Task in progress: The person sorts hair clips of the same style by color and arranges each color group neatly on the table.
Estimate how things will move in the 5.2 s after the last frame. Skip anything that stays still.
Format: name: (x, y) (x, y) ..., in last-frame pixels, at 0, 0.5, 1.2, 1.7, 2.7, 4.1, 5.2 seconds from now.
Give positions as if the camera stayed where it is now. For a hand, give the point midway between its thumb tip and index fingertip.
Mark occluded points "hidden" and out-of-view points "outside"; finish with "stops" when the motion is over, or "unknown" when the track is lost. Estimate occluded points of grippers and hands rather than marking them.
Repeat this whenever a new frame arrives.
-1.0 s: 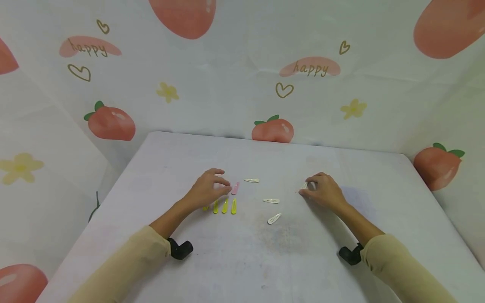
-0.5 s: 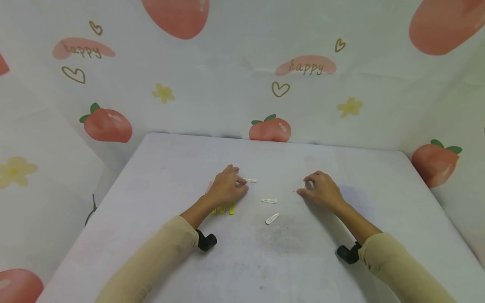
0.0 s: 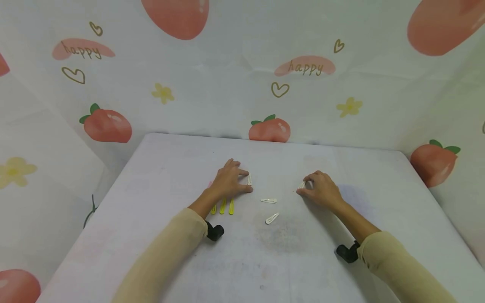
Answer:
white snap hair clip: (249, 179) (248, 180) (246, 203) stops
white snap hair clip: (302, 185) (302, 185) (299, 185) (297, 185) (252, 207) stops
white snap hair clip: (269, 200) (269, 200) (269, 200) (269, 200) hidden (268, 200) (261, 207)
left hand: (248, 182) (249, 183) (246, 207) stops
right hand: (301, 188) (301, 188) (301, 188) (295, 188) (248, 211) (266, 203) (257, 210)

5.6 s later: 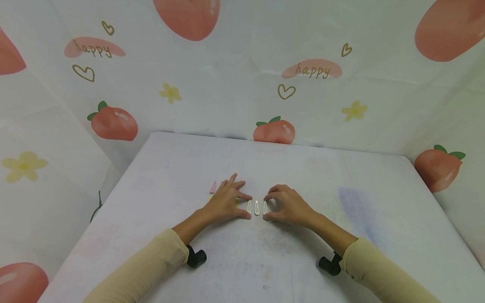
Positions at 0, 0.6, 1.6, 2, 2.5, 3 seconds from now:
right hand: (261, 211) (279, 218) (271, 221) (271, 217) (270, 212) (273, 208)

